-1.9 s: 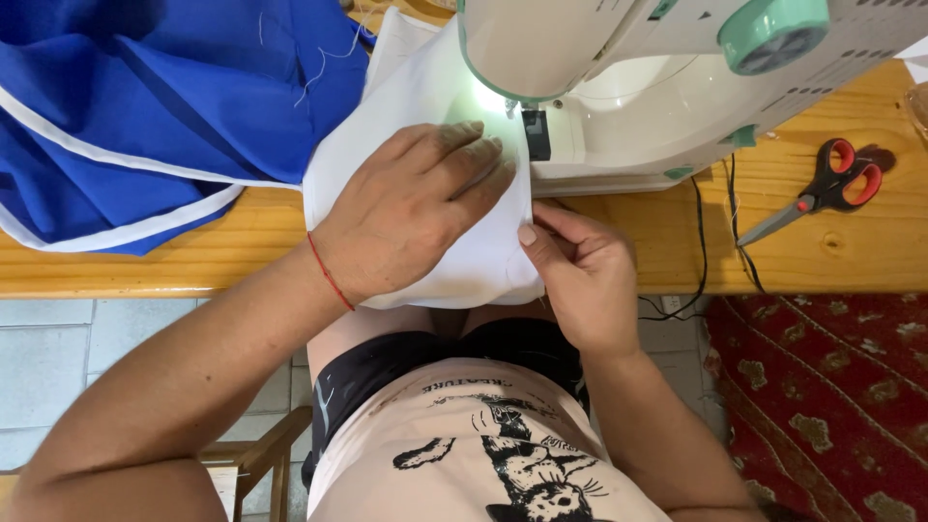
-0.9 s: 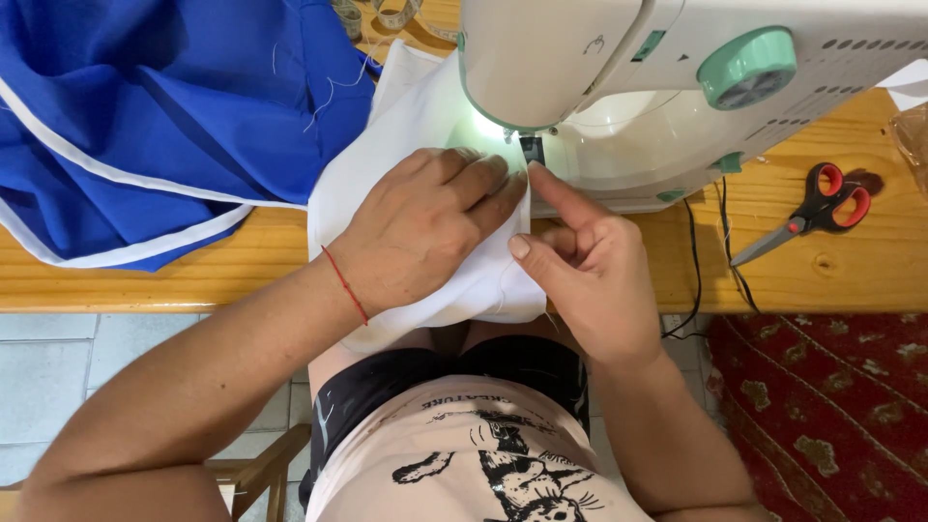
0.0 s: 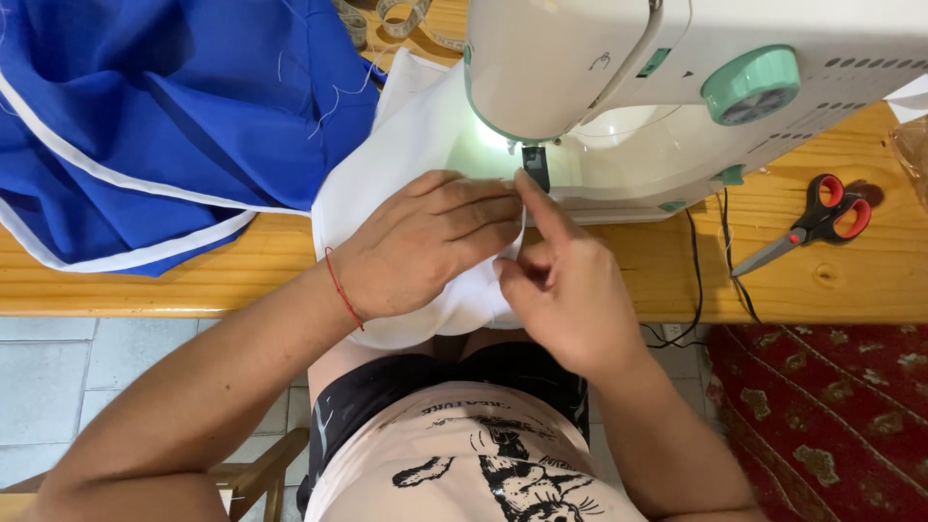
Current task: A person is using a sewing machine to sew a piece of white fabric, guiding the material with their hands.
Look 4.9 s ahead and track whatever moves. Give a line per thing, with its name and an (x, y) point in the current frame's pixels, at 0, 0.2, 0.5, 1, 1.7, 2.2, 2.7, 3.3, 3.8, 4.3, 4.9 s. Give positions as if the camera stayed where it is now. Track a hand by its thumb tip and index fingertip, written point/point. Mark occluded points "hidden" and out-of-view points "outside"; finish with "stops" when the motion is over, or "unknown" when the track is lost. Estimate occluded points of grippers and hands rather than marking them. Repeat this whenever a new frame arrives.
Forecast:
left hand: (490, 241)/(516, 225) (480, 252)/(505, 253) (451, 83)/(445, 94) (464, 92)/(467, 87) (452, 88)/(461, 78) (454, 83)/(465, 70) (441, 72)/(450, 68) (486, 224)/(507, 203) (497, 224)/(521, 193) (443, 188)/(472, 210) (456, 92)/(462, 86)
right hand: (501, 268)/(525, 173) (508, 271)/(522, 179) (501, 270)/(519, 183) (504, 269)/(514, 181) (509, 257)/(516, 172) (514, 248)/(515, 167) (504, 241)/(513, 165) (505, 251)/(523, 219) (504, 242)/(529, 182) (496, 253)/(516, 184) (497, 248)/(518, 178)

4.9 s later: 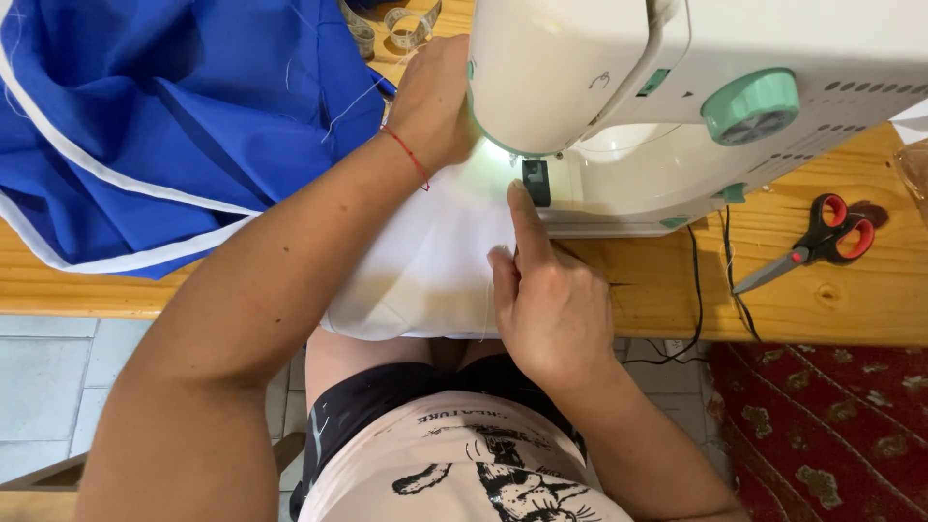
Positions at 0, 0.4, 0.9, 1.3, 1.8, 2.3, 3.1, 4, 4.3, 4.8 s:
left hand: (461, 103)/(467, 96) (458, 96)/(463, 92) (462, 89)/(459, 83) (464, 86)/(457, 68) (472, 242)/(505, 222) (472, 254)/(503, 236) (482, 256)/(513, 230) (484, 253)/(518, 221) (478, 249)/(517, 234) (426, 134)/(451, 122)
right hand: (497, 258)/(519, 189) (498, 251)/(519, 183) (496, 246)/(516, 177) (496, 238)/(519, 174) (542, 256)/(514, 255) (536, 278)/(534, 318) (521, 296)/(526, 259) (506, 302)/(533, 206) (508, 301)/(522, 205) (509, 303)/(518, 203)

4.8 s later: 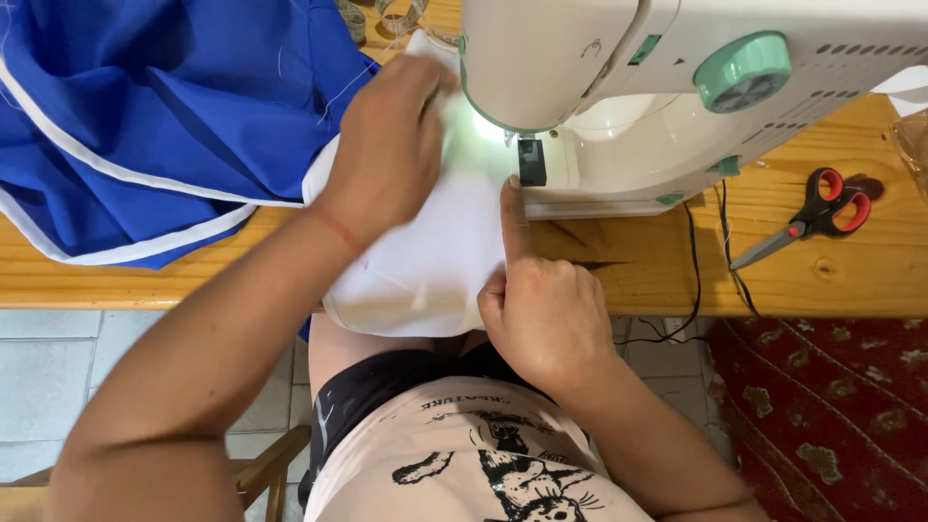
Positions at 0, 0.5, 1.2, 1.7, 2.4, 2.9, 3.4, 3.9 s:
left hand: (420, 114)/(445, 100) (452, 95)/(461, 93) (461, 79)/(458, 76) (495, 172)/(483, 168) (493, 224)/(515, 167) (449, 152)/(478, 157) (462, 83)/(457, 78) (470, 79)/(458, 65)
right hand: (508, 281)/(514, 181) (513, 279)/(515, 181) (514, 274)/(516, 175) (516, 266)/(528, 171) (527, 267)/(523, 162) (505, 268)/(518, 170) (506, 267)/(516, 168) (509, 259)/(518, 165)

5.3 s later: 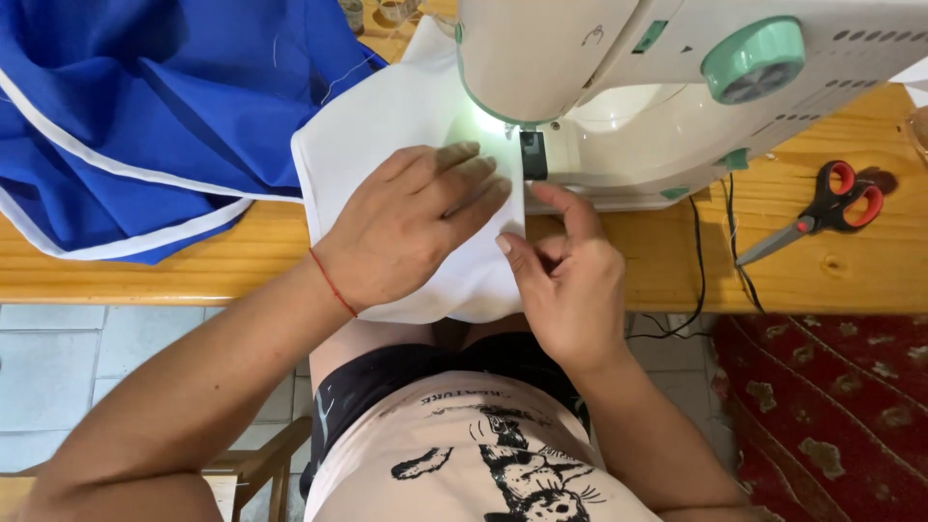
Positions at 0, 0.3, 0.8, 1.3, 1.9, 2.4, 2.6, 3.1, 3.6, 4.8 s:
white fabric piece: (418, 174) (417, 180) (419, 184) (413, 175) (427, 184) (425, 184) (425, 183) (423, 184) (413, 193) (413, 192)
left hand: (474, 209)/(503, 186) (485, 202)/(509, 184) (484, 212)/(516, 177) (476, 224)/(511, 227) (462, 72)/(469, 72) (457, 76)/(454, 62) (461, 72)/(454, 59) (450, 57)/(458, 64) (470, 295)/(497, 266) (512, 249)/(508, 246)
right hand: (503, 236)/(535, 192) (506, 235)/(548, 291) (486, 228)/(531, 150) (502, 247)/(524, 155) (491, 249)/(515, 157) (492, 244)/(519, 153) (492, 242)/(518, 151) (484, 227)/(530, 147) (528, 279)/(510, 290) (508, 314)/(510, 277)

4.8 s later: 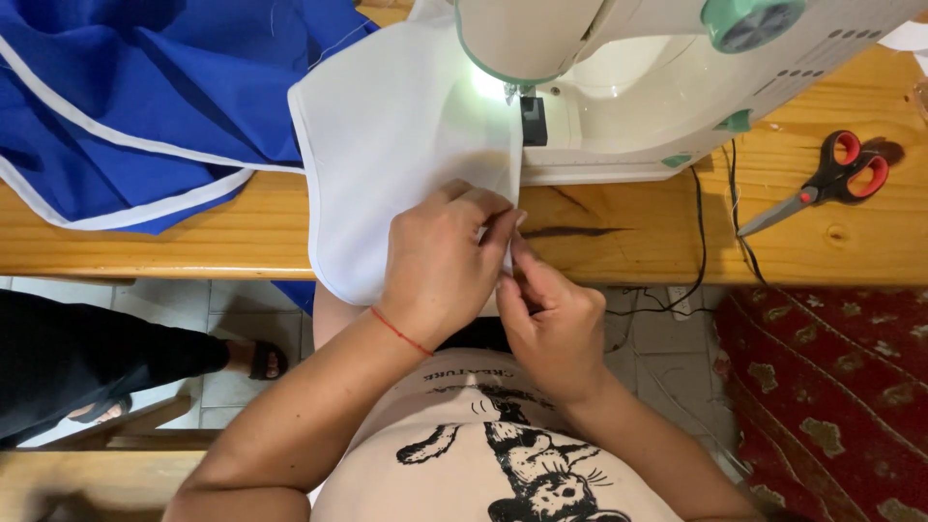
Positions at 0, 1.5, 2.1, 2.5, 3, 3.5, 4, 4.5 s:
left hand: (512, 210)/(508, 208) (520, 221)/(521, 223) (489, 160)/(508, 149) (483, 152)/(510, 133) (488, 155)/(504, 143) (480, 149)/(500, 141) (483, 148)/(501, 135) (488, 158)/(505, 147)
right hand: (508, 278)/(511, 240) (517, 203)/(517, 204) (533, 211)/(535, 173) (532, 209)/(543, 145) (523, 210)/(537, 139) (510, 216)/(532, 164) (516, 206)/(547, 161) (514, 213)/(531, 144)

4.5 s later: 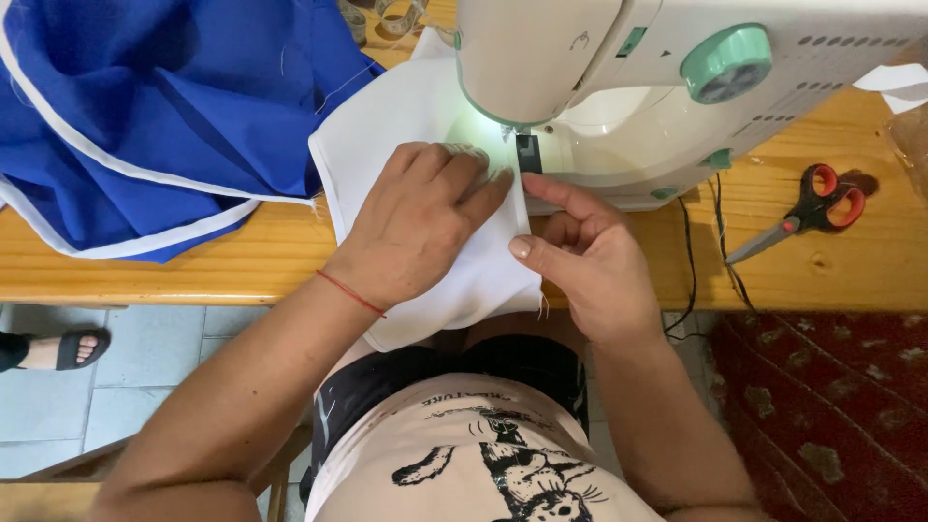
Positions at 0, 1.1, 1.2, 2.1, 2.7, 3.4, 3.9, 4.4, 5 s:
left hand: (486, 199)/(502, 188) (500, 197)/(513, 184) (497, 201)/(510, 192) (506, 217)/(491, 157) (504, 246)/(501, 155) (442, 83)/(449, 87) (461, 81)/(455, 74) (460, 79)/(464, 75) (449, 68)/(461, 58)
right hand: (511, 248)/(527, 184) (499, 246)/(523, 157) (497, 247)/(523, 155) (514, 252)/(524, 158) (518, 255)/(522, 151) (498, 260)/(517, 166) (517, 259)/(515, 174) (522, 252)/(516, 166) (518, 236)/(510, 158)

